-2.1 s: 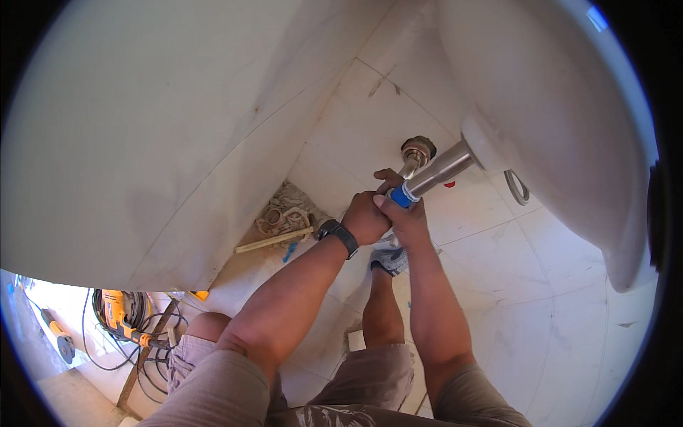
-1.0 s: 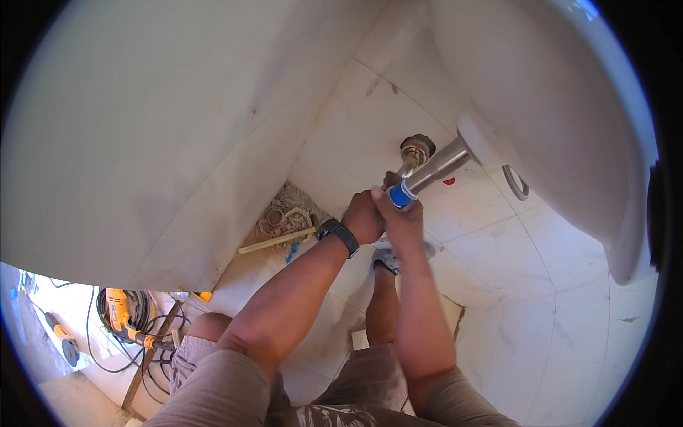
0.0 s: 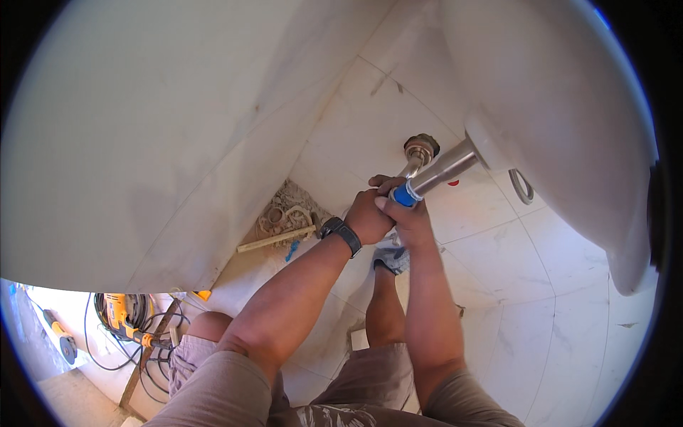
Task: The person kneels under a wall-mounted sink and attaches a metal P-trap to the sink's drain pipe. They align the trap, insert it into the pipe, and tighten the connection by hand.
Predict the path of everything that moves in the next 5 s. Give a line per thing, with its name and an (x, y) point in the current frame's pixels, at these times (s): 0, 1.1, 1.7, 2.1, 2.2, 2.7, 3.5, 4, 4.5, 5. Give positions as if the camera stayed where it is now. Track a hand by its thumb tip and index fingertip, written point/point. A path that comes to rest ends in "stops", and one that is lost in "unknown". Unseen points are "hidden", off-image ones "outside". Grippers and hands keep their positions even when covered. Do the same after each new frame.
right hand: (379, 200)/(378, 185) (391, 207)/(383, 181) (389, 204)/(392, 171) (381, 190)/(387, 186) (383, 195)/(389, 179) (384, 185)/(388, 185) (380, 194)/(385, 181) (378, 190)/(384, 185) (381, 192)/(385, 188) (385, 206)/(378, 178)

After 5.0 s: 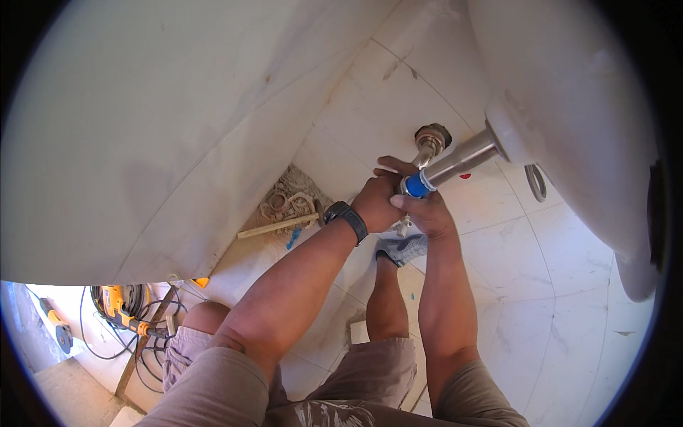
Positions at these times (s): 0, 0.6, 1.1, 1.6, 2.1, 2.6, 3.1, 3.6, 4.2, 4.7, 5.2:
chrome P-trap pipe: (399, 188) (400, 187) (397, 190) (400, 185) (403, 174) (404, 174) (400, 184) (400, 187) (398, 188) (398, 189) (392, 189)
left hand: (409, 205)/(407, 190) (407, 205)/(408, 190) (408, 206)/(405, 192) (405, 205)/(404, 193) (405, 206)/(404, 194) (408, 203)/(409, 187) (410, 205)/(409, 187) (409, 202)/(408, 189) (410, 203)/(408, 189) (409, 208)/(406, 191) (395, 206)/(389, 180)
right hand: (395, 195)/(389, 167) (394, 193)/(390, 165) (400, 203)/(398, 160) (389, 184)/(399, 170) (385, 183)/(396, 172) (391, 179)/(394, 173) (389, 184)/(392, 172) (394, 194)/(390, 169) (392, 194)/(391, 166) (397, 194)/(401, 172) (394, 196)/(399, 180)

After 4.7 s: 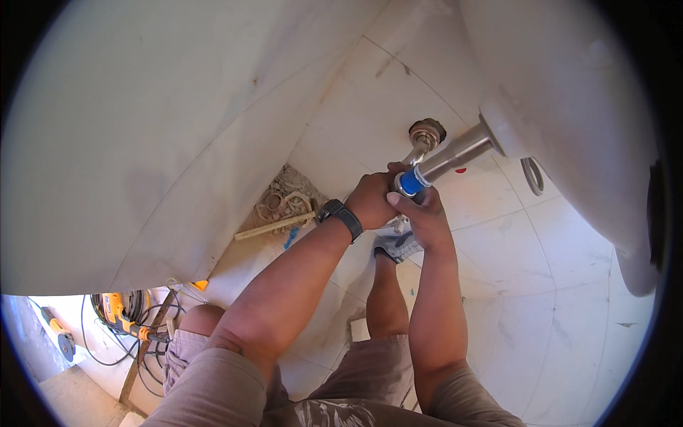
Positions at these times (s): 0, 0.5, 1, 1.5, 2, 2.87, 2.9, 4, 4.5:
chrome P-trap pipe: (393, 186) (387, 186) (368, 183) (383, 181) (386, 194) stops
chrome slip nut: (398, 186) (393, 188) (377, 181) (390, 181) (399, 184) stops
left hand: (405, 204)/(401, 187) (390, 202)/(384, 177) (377, 195)/(376, 186) (386, 205)/(383, 186) (394, 208)/(384, 191) (390, 198)/(386, 188) stops
right hand: (391, 191)/(395, 169) (388, 193)/(394, 177) (368, 181)/(378, 170) (377, 190)/(377, 168) (390, 193)/(388, 174) (384, 184)/(392, 171) (384, 180)/(393, 169) (389, 194)/(384, 168) (386, 178)/(393, 161)

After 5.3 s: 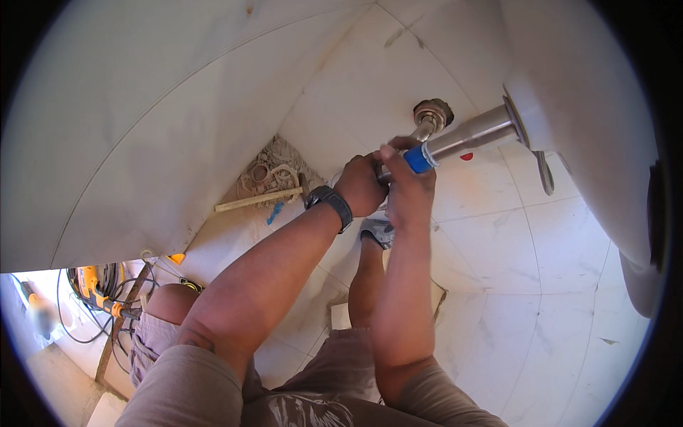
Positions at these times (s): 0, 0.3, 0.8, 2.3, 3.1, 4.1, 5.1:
chrome P-trap pipe: (383, 172) (383, 171) (385, 172) (389, 156) (386, 168) stops
right hand: (386, 152)/(396, 145) (387, 170)/(395, 152) (388, 150)/(396, 147) (389, 152)/(399, 158) (420, 157)/(418, 171) (407, 189)/(488, 168) (429, 167)/(468, 156)

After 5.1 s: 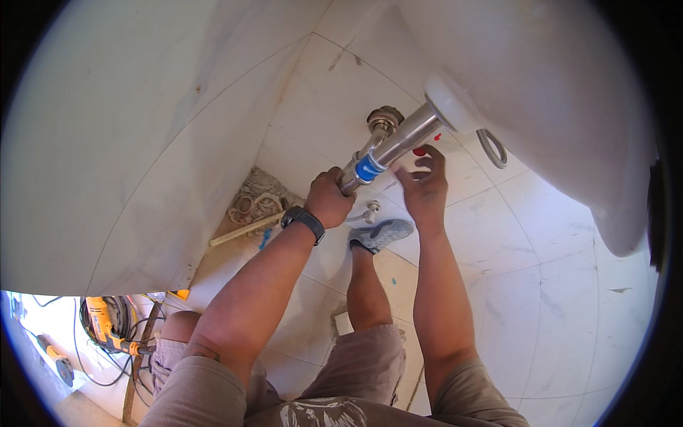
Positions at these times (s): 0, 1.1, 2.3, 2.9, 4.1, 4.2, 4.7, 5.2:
left hand: (353, 195)/(344, 182) (354, 195)/(344, 183) (354, 196)/(343, 185) (352, 195)/(347, 177) (357, 197)/(340, 180) (356, 198)/(340, 180) (353, 198)/(347, 167) (349, 198)/(350, 180)
right hand: (387, 171)/(425, 151) (384, 176)/(445, 157) (394, 173)/(399, 175) (342, 181)/(347, 164) (361, 172)/(361, 160) (358, 169)/(358, 158) (352, 167)/(354, 152) (348, 169)/(351, 154)

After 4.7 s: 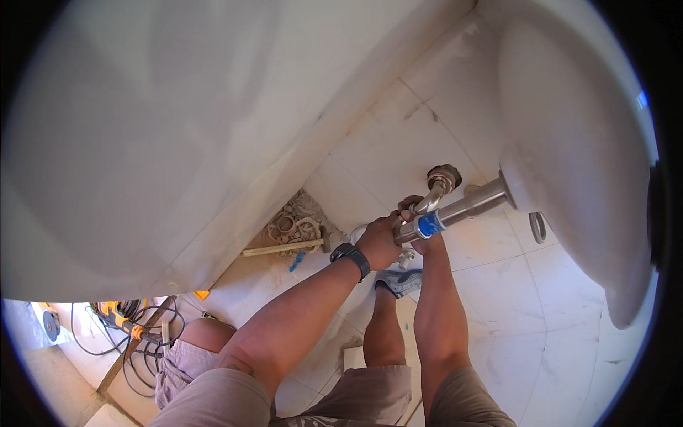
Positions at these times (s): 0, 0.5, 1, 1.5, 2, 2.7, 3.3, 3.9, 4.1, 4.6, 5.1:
right hand: (403, 214)/(407, 200) (398, 215)/(403, 201) (397, 204)/(406, 202) (400, 216)/(406, 203) (399, 209)/(408, 193) (402, 206)/(407, 205) (401, 209)/(407, 201) (448, 200)/(430, 191) (455, 183)/(435, 181) (452, 179)/(438, 175) (454, 181)/(440, 180)

